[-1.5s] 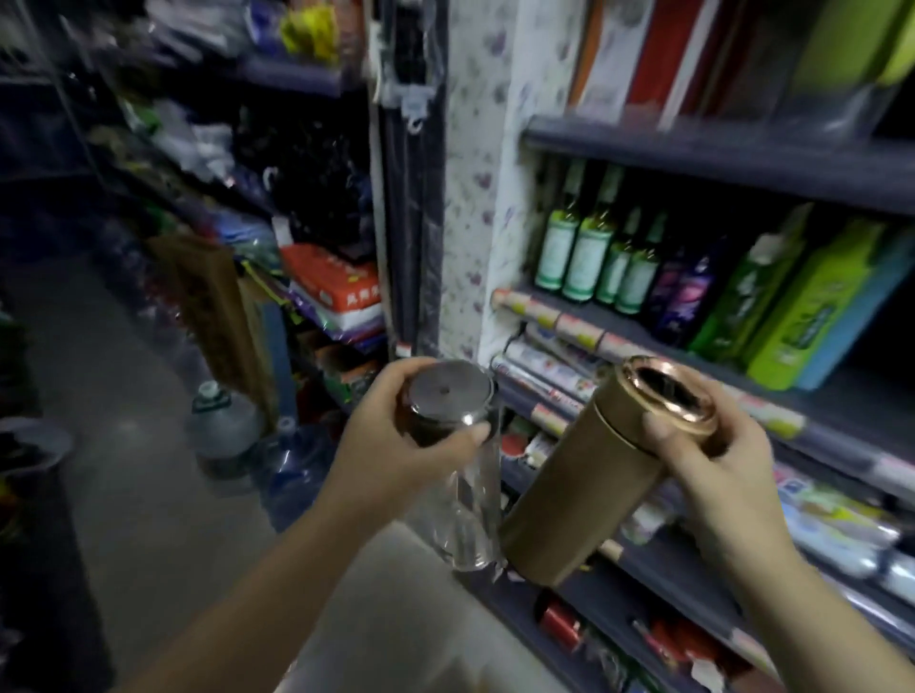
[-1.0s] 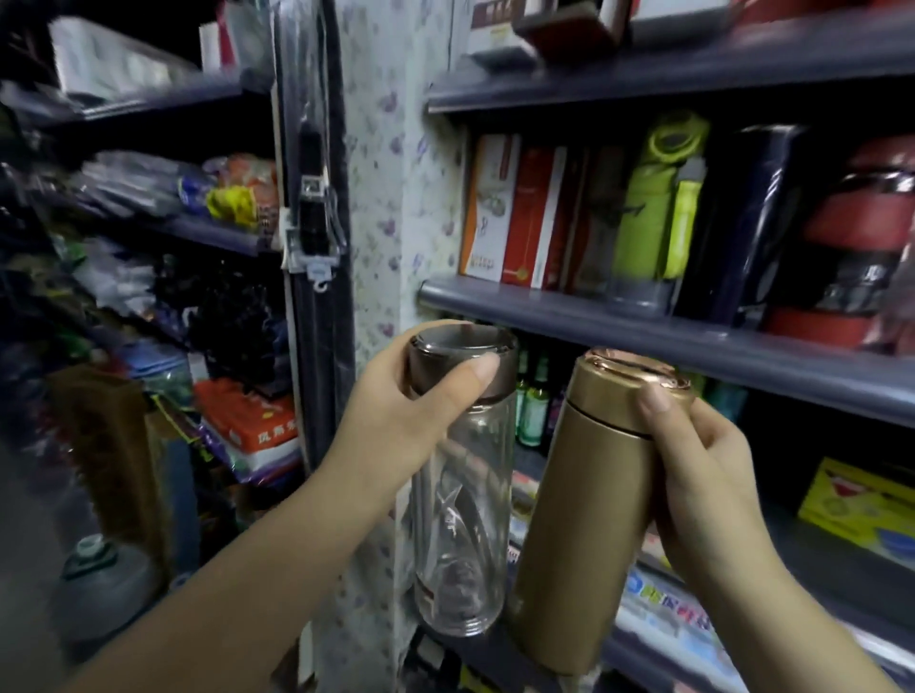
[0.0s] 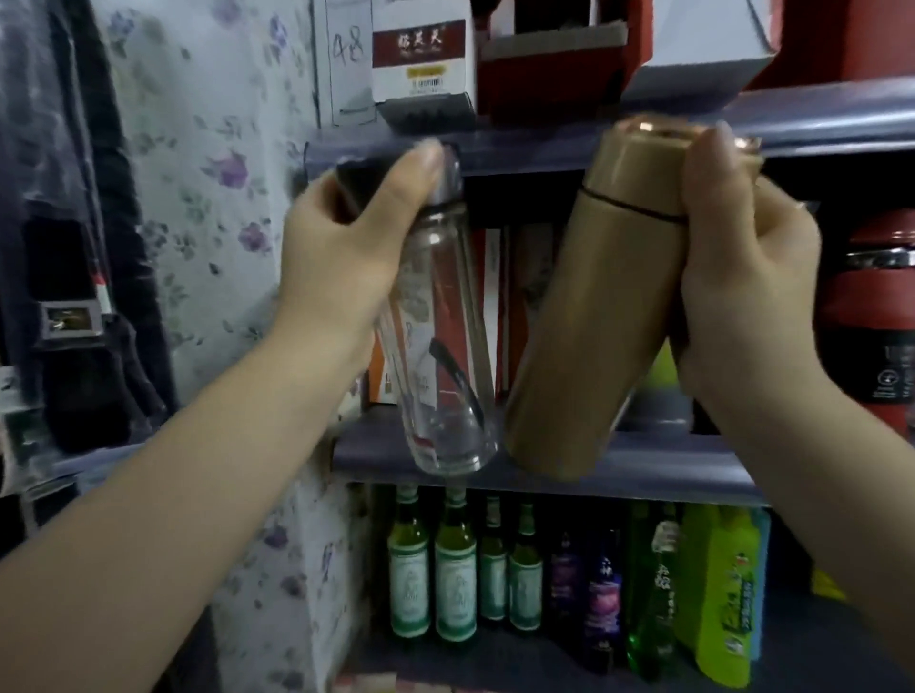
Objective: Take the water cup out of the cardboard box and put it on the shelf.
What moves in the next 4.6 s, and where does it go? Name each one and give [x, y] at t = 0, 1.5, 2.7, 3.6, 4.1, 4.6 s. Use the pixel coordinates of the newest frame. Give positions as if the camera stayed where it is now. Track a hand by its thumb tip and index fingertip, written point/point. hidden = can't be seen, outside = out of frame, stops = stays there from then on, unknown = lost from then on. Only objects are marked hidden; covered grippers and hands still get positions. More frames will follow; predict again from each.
gold thermos: [615, 300] [509, 321] [513, 321] [526, 320] stops
left hand: [442, 149]/[427, 171] [459, 240]/[410, 236] [448, 334]/[423, 313] stops
right hand: [721, 119]/[656, 206] [481, 215]/[506, 241] [488, 334]/[527, 333] [497, 346]/[521, 333] [483, 349]/[529, 337] [488, 346]/[529, 334]

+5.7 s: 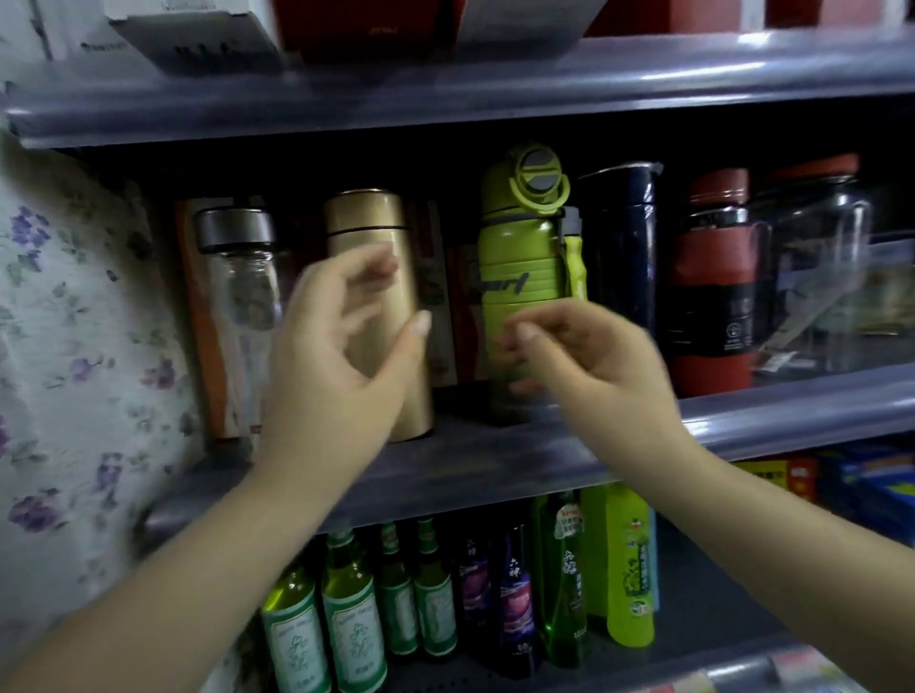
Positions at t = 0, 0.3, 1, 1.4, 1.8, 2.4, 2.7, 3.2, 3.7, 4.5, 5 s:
lime green sport bottle: [525, 283] [525, 283] [507, 289] [514, 290] [509, 291] stops
navy blue thermos: [622, 264] [622, 264] [614, 290] [611, 288] [606, 288] [611, 288] [611, 288] [608, 289] [613, 288] stops
clear leaf-print bottle with orange lid: [812, 264] [812, 264] [812, 264] [812, 264] [812, 264] [812, 264] [812, 264] [812, 264] [812, 264] [812, 264] [792, 273]
left hand: [426, 319]/[393, 247] [573, 323]/[472, 242] [555, 340]/[483, 316] [564, 354]/[472, 307] [555, 349]/[473, 304] [553, 350]/[476, 305] [554, 350]/[477, 306] [552, 350]/[478, 306] [549, 351]/[469, 303] [828, 341]/[755, 227] [765, 328]/[657, 265]
right hand: [518, 330]/[504, 321] [644, 312]/[688, 267] [597, 341]/[638, 275] [584, 348]/[632, 297] [576, 349]/[631, 303] [586, 354]/[643, 276] [581, 361]/[630, 294] [580, 360]/[632, 296] [578, 351]/[634, 287] [816, 282]/[905, 238] [799, 303]/[851, 253]

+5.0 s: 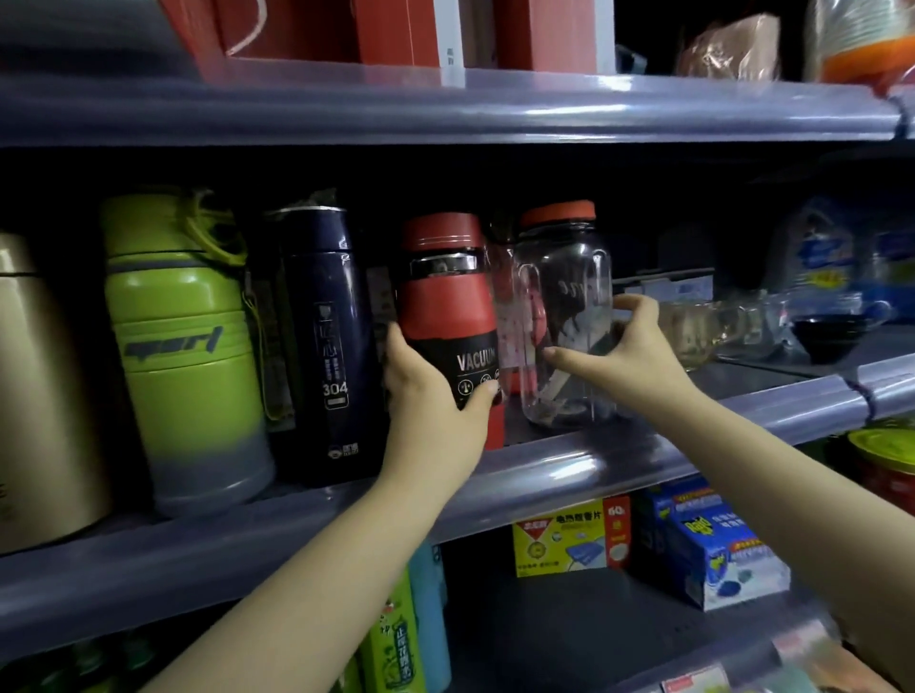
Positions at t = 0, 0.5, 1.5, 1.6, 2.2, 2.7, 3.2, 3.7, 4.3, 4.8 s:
red vacuum flask with black label: [450, 333] [449, 332] [447, 333] [446, 332] [446, 332] [440, 326] [460, 349] [460, 349] hidden hidden
right hand: [549, 352]/[607, 298] [554, 355]/[586, 305] [620, 289]/[617, 287] [555, 322]/[609, 282] [558, 369]/[566, 317] [574, 357]/[602, 297] unknown

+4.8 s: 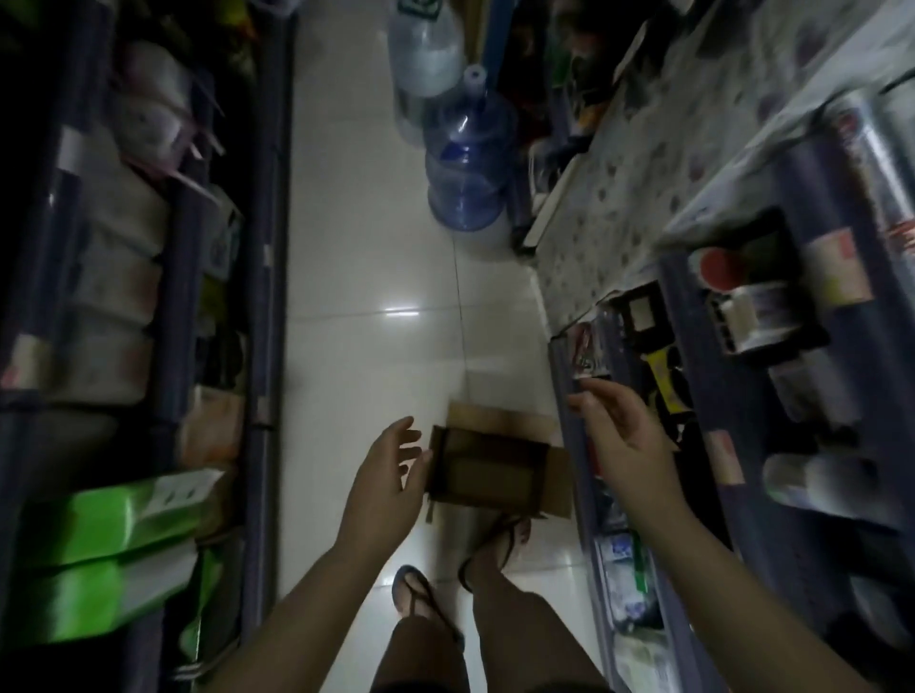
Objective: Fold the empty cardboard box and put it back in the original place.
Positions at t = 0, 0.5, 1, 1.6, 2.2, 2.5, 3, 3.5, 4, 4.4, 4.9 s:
brown cardboard box: [496, 464] [496, 464] [496, 464] [465, 435] [465, 432] [466, 431] [467, 434] [468, 433] [466, 432] [467, 415] [463, 416]
left hand: [425, 449]/[413, 414] [431, 489]/[421, 464] [445, 451]/[433, 427] [424, 403]/[425, 386] [423, 402]/[418, 381] [432, 392]/[428, 373] [430, 406]/[429, 397] [432, 414]/[431, 398] [429, 424]/[425, 399] [439, 430]/[423, 396] [450, 427]/[449, 396]
right hand: [582, 398]/[575, 380] [545, 471]/[544, 459] [555, 460]/[575, 459] [520, 419]/[522, 414] [522, 407]/[534, 393] [527, 396]/[526, 383] [513, 411]/[516, 404] [511, 416]/[520, 401] [518, 398]/[517, 390] [531, 402]/[516, 401] [489, 421]/[493, 402]

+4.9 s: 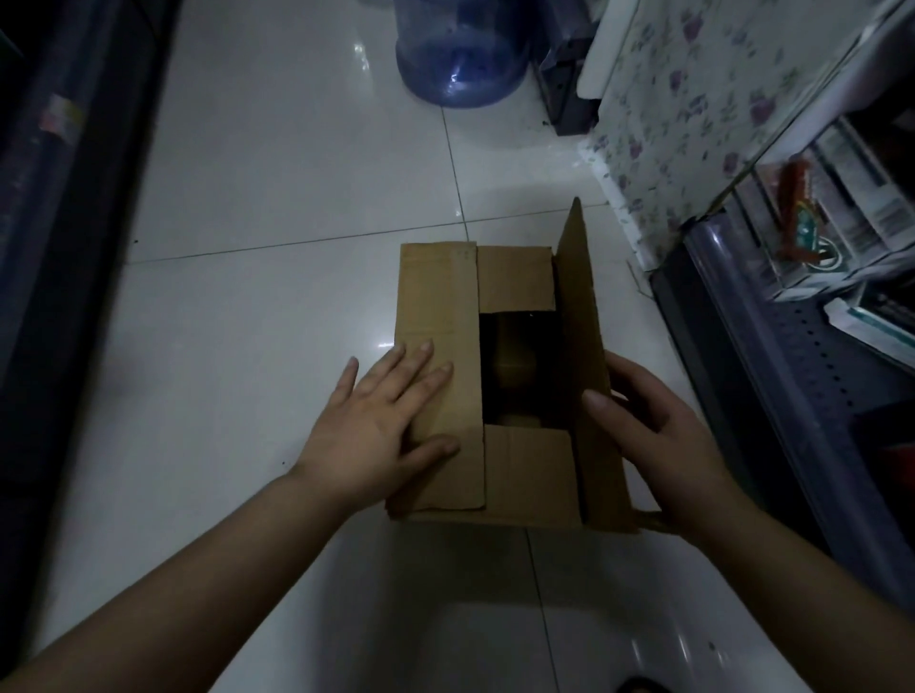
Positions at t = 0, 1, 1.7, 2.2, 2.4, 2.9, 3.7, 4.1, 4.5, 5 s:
brown cardboard box: [503, 383] [444, 425] [452, 437] [436, 445] [438, 439] [455, 374] hidden hidden hidden hidden
left hand: [459, 441]/[450, 355] [439, 499]/[452, 375] [373, 416]/[378, 370] [314, 445]/[278, 385] [311, 431]/[279, 376] [252, 361]/[200, 285] unknown
right hand: [591, 402]/[589, 346] [501, 453]/[489, 390] [556, 389]/[558, 336] [552, 389]/[553, 341] [556, 388]/[568, 333] [652, 297]/[670, 203] unknown

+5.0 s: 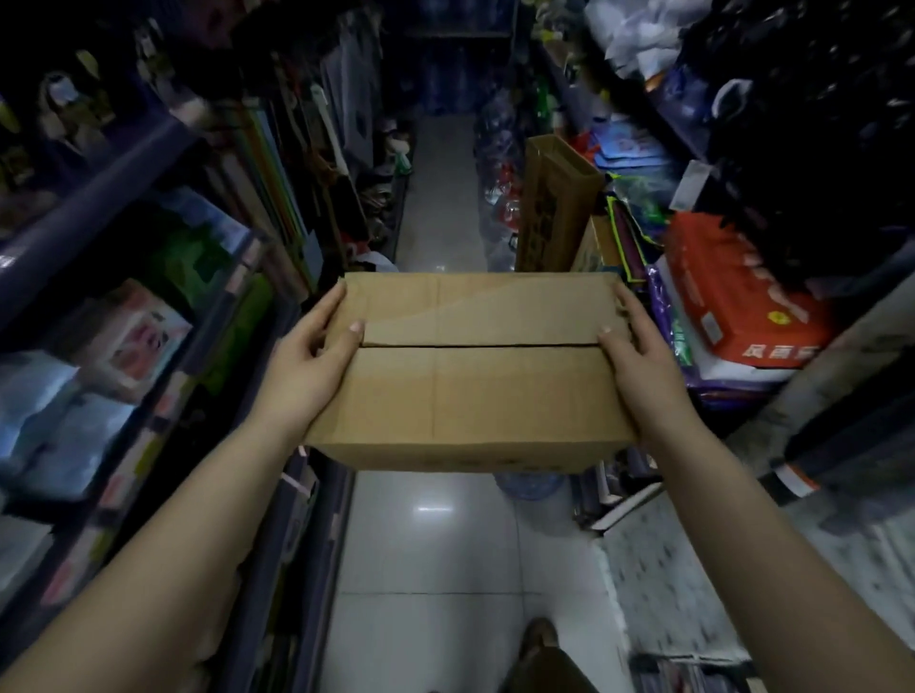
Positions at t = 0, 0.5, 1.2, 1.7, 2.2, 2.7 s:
brown cardboard box: [476, 369] [497, 244] [441, 258] [432, 364] [439, 409] [442, 409]
left hand: [361, 312]/[341, 272] [416, 204]/[399, 183] [389, 246]/[373, 231] [392, 356]/[384, 354] [408, 401]/[402, 397] [412, 401]/[401, 397]
right hand: [606, 323]/[618, 277] [578, 211]/[585, 184] [496, 243]/[508, 227] [468, 348]/[480, 356] [468, 399]/[476, 404] [472, 399]/[481, 400]

